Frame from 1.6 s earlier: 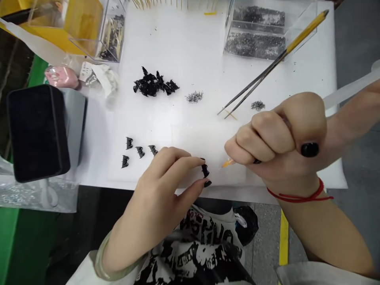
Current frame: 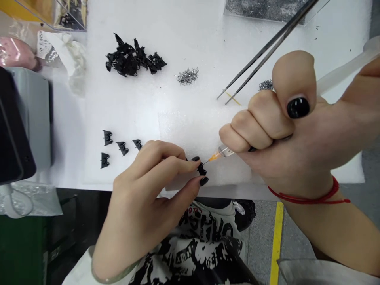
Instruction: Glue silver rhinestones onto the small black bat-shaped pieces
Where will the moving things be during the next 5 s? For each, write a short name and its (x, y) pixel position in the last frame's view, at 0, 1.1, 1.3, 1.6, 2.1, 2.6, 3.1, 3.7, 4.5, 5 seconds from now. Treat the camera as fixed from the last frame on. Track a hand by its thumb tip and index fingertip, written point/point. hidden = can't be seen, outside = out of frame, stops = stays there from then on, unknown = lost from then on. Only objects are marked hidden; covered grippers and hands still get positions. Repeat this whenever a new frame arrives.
clear glue syringe with orange tip: (294, 103) (320, 107) (325, 108) (283, 110) (280, 111) (280, 110) (262, 105) (254, 119) (221, 112) (263, 67)
small black bat-shaped piece: (201, 169) (201, 169) (200, 169) (201, 170) (201, 170) (201, 170) (201, 169) (100, 155) (94, 154) (94, 154)
left hand: (187, 169)/(194, 173) (187, 167)/(193, 183) (187, 168)/(193, 177) (186, 170)/(194, 175) (185, 171)/(194, 175) (185, 172)/(194, 176) (190, 169)/(198, 178) (88, 157)/(103, 144) (142, 74)/(134, 63) (139, 81)/(133, 69)

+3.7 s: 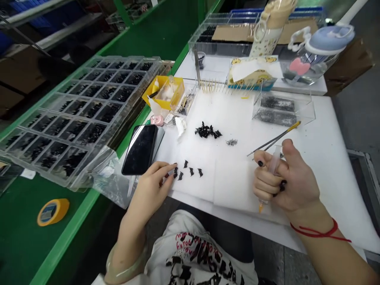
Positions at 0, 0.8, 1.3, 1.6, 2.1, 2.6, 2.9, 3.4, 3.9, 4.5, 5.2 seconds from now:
clear glue syringe with orange tip: (271, 173) (256, 167) (273, 156) (268, 166) (318, 180) (308, 174) (288, 170) stops
left hand: (169, 172)/(174, 166) (204, 133)/(201, 127) (200, 135)/(198, 129) (199, 133)/(195, 129) (232, 201)/(243, 199) (236, 196)/(243, 185) (234, 195)/(243, 193) (235, 193)/(241, 193) stops
right hand: (283, 136)/(265, 166) (243, 176)/(230, 179) (272, 154)/(244, 157) (273, 153)/(246, 159) (340, 154)/(320, 171) outside/(326, 181) (335, 144)/(308, 177) (335, 136)/(302, 178) (326, 139)/(301, 178) (328, 139)/(304, 178) unknown

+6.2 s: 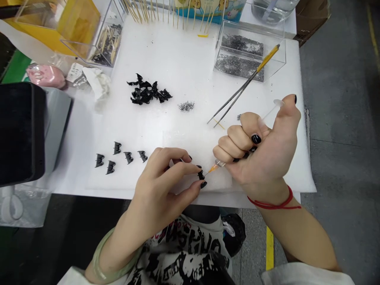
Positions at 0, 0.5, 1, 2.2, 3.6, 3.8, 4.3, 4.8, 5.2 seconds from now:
clear glue syringe with orange tip: (245, 136) (246, 136) (238, 138) (255, 120) (297, 102) (289, 109) (298, 107) (301, 126) (266, 130)
small black bat-shaped piece: (201, 175) (200, 175) (203, 177) (136, 150) stops
small black bat-shaped piece: hidden hidden hidden hidden (194, 171) (204, 177) (204, 173) (202, 175) (202, 177)
left hand: (194, 172)/(197, 172) (193, 172)/(198, 172) (197, 174)/(202, 175) (123, 93)/(130, 102) (179, 167)/(185, 173) (192, 173)/(189, 183) (201, 175)/(195, 180) (200, 181)/(204, 167) (194, 174)/(201, 177)
right hand: (302, 74)/(260, 141) (300, 78)/(260, 142) (270, 66)/(256, 149) (281, 124)/(214, 87) unknown

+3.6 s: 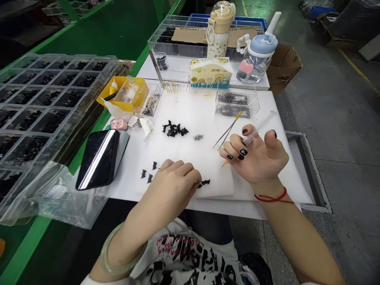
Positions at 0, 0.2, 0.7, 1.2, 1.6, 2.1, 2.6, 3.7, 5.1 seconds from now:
clear glue syringe with orange tip: (249, 138) (248, 141) (253, 140) (262, 148) (248, 151) (245, 151) (241, 152) (242, 152) (234, 153)
small black bat-shaped piece: (205, 182) (213, 187) (213, 184) (211, 185) stops
left hand: (195, 179)/(199, 184) (204, 183)/(202, 191) (211, 185)/(207, 189) (211, 189)/(212, 178) (206, 184)/(210, 185) (205, 186)/(211, 185) (206, 186)/(210, 185) (205, 187)/(209, 188) (204, 187)/(208, 188)
right hand: (275, 125)/(249, 136) (271, 125)/(251, 135) (275, 123)/(253, 137) (298, 109)/(267, 147) (281, 115)/(258, 155) (263, 122)/(249, 157) (255, 114)/(249, 153) (263, 132)/(245, 152) (241, 119)/(242, 154)

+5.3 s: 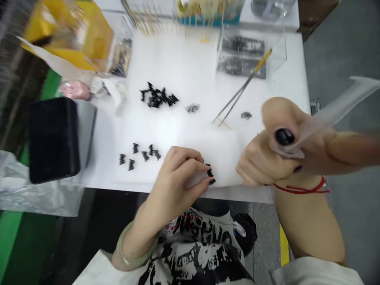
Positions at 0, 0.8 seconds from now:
clear glue syringe with orange tip: (219, 122) (54, 83)

